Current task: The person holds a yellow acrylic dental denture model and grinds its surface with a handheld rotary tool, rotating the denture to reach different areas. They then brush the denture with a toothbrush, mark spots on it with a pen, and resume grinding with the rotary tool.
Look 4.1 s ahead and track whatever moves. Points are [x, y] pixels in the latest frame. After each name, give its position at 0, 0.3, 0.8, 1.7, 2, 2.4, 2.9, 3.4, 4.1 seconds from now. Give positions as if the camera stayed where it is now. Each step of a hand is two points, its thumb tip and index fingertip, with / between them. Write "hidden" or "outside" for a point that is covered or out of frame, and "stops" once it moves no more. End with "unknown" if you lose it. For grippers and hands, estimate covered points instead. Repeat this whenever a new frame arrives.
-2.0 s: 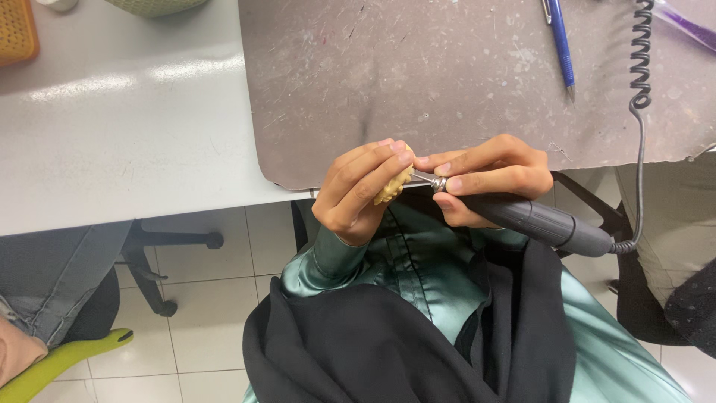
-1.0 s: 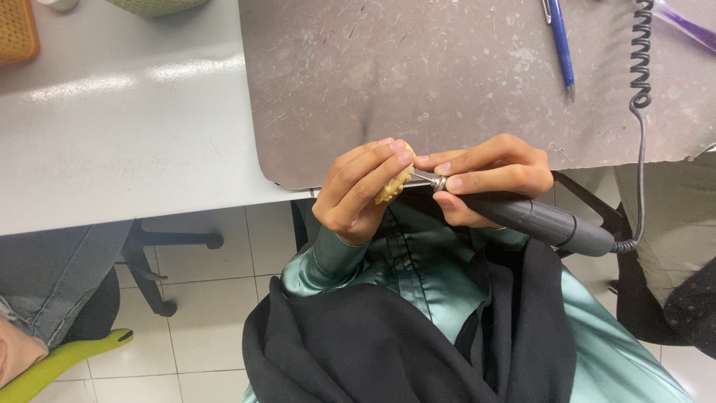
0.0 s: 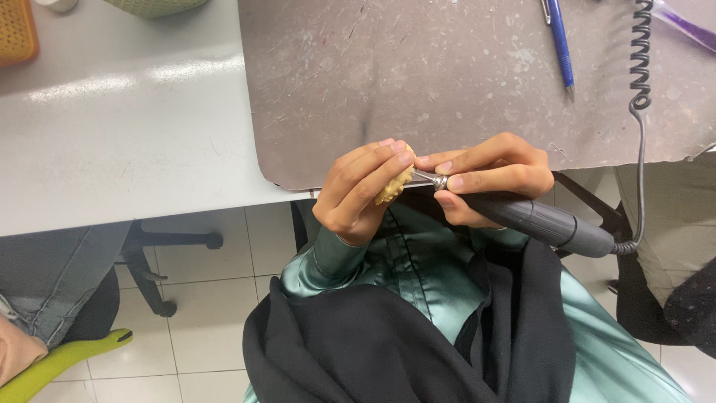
yellow denture model: [396, 185] [398, 183] [404, 183] [405, 181] [404, 181] [419, 172] [418, 160] [419, 175] [424, 187]
dark gray corded rotary tool: [526, 215] [528, 215] [530, 212] [534, 204] [533, 200] [519, 202] [519, 205] [522, 203] [526, 193]
left hand: [408, 166]/[403, 151] [412, 168]/[405, 148] [409, 177]/[398, 170] [411, 190]/[381, 186] [414, 185]/[385, 192] [427, 178]/[406, 184] [442, 186]/[413, 178] [438, 197]/[410, 156] [433, 196]/[416, 173]
right hand: [437, 191]/[458, 177] [438, 191]/[459, 177] [464, 198]/[487, 178] [476, 202]/[485, 164] [475, 185]/[459, 162] [430, 183]/[453, 164] [431, 188]/[454, 171] [435, 188]/[455, 173] [446, 185]/[459, 172]

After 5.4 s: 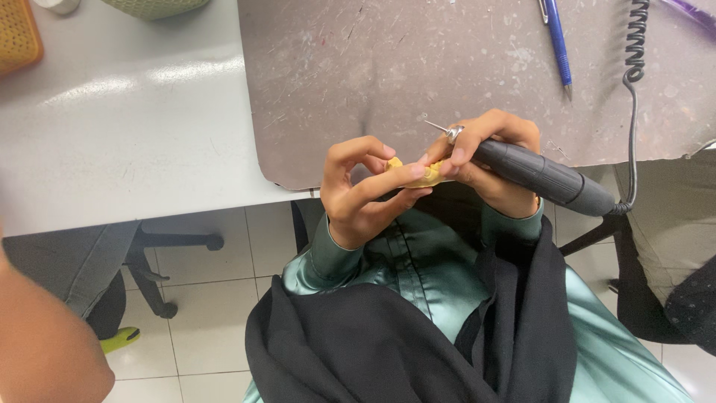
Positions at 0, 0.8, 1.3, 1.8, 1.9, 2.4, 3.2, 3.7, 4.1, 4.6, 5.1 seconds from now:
yellow denture model: [421, 176] [418, 189] [413, 187] [411, 186] [413, 186] [394, 158] [414, 204] [445, 281] [427, 226] [420, 189] [415, 182]
dark gray corded rotary tool: [530, 170] [522, 172] [525, 172] [525, 173] [523, 173] [517, 187] [539, 169] [533, 181] [546, 186] [533, 206] [531, 193]
left hand: [430, 184]/[415, 168] [434, 203]/[411, 182] [429, 204]/[390, 172] [428, 200]/[401, 169] [428, 198]/[399, 171] [413, 173]/[377, 160] [426, 231]/[392, 199] [453, 313]/[432, 264] [443, 250]/[421, 209] [443, 208]/[431, 182] [426, 203]/[413, 172]
right hand: [448, 162]/[460, 153] [434, 172]/[444, 163] [440, 175]/[451, 163] [439, 172]/[453, 162] [438, 167]/[450, 156] [428, 169]/[448, 146] [468, 150]/[483, 131] [478, 168]/[481, 152] [535, 183]/[493, 164] [509, 211]/[477, 184] [503, 190]/[462, 158]

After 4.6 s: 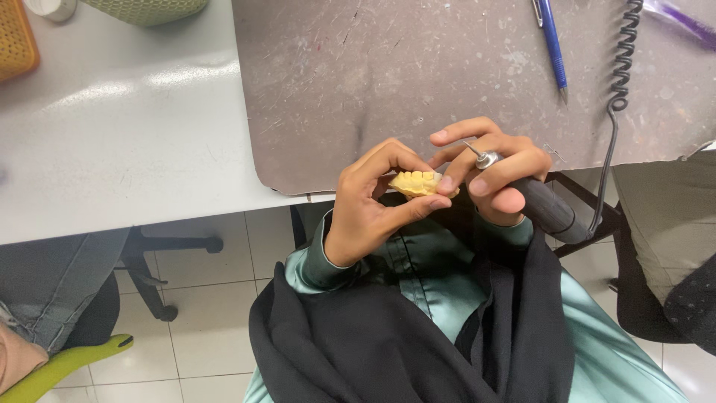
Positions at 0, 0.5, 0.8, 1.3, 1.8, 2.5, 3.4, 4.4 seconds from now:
yellow denture model: [416, 182] [412, 175] [387, 175] [323, 156] [310, 173] [324, 183] [341, 177] [338, 186]
dark gray corded rotary tool: [537, 201] [535, 186] [554, 101] [418, 64] [435, 84] stops
purple and clear toothbrush: [680, 20] [680, 20] [680, 20] [680, 20] outside [366, 218] [389, 200] [608, 75]
left hand: [442, 203]/[429, 175] [423, 198]/[408, 164] [407, 190]/[381, 160] [344, 175]/[327, 148] [305, 204]/[326, 163] [319, 210]/[354, 183] [333, 206]/[358, 182] [333, 210]/[346, 182]
right hand: [513, 206]/[478, 177] [509, 180]/[462, 148] [462, 130]/[463, 111] [402, 106]/[418, 35] [638, 33]/[658, 8] [404, 185]/[399, 154] [408, 189]/[415, 164] [552, 194]/[534, 201]

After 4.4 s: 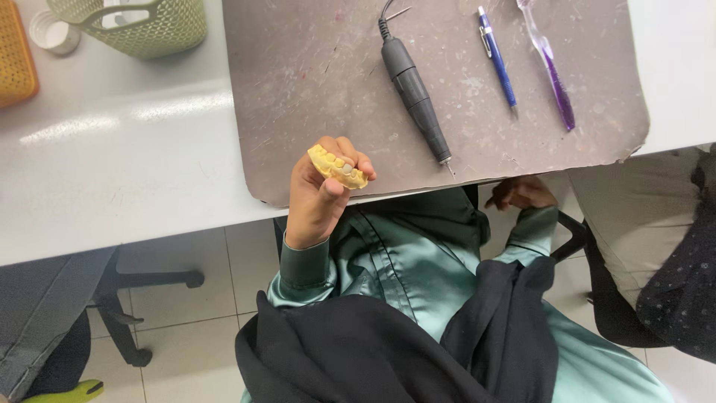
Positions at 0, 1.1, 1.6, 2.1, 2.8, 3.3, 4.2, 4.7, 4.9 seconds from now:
yellow denture model: [338, 168] [344, 169] [344, 173] [345, 164] [355, 179] [371, 182] [381, 180] [375, 174] [379, 173]
purple and clear toothbrush: [547, 58] [547, 58] [532, 40] [406, 178] [409, 148] [467, 63] stops
left hand: [335, 186]/[344, 168] [349, 188]/[351, 170] [355, 195]/[352, 174] [359, 192]/[365, 171] [361, 206]/[362, 182] [378, 202]/[364, 178] [390, 199]/[369, 176] [400, 180]/[365, 173] [403, 179]/[366, 174]
right hand: [524, 190]/[509, 198] [593, 223]/[584, 211] [554, 66]/[557, 31] [434, 187]/[429, 172] [440, 153]/[435, 133] [435, 155]/[453, 113] [392, 178]/[396, 146] [383, 161]/[366, 131] [390, 164]/[372, 129]

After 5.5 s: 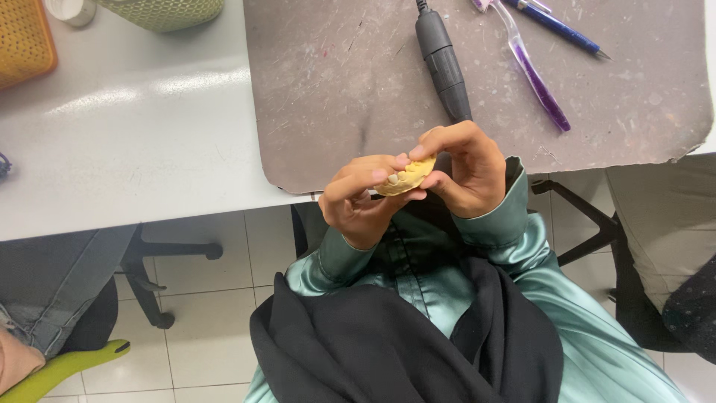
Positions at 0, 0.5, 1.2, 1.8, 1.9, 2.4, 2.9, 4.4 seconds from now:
yellow denture model: [406, 177] [407, 176] [406, 154] [415, 155] [416, 155] [416, 158] [410, 176] [413, 187]
left hand: [423, 190]/[375, 173] [415, 190]/[391, 172] [404, 175]/[384, 155] [402, 177]/[382, 158] [403, 179]/[385, 167] [411, 182]/[390, 172] [419, 185]/[390, 189] [440, 198]/[403, 190]
right hand: [424, 186]/[429, 146] [423, 187]/[438, 148] [407, 182]/[432, 160] [400, 191]/[417, 163] [400, 189]/[417, 163] [409, 189]/[420, 167] [431, 186]/[422, 161] [422, 174]/[393, 148]

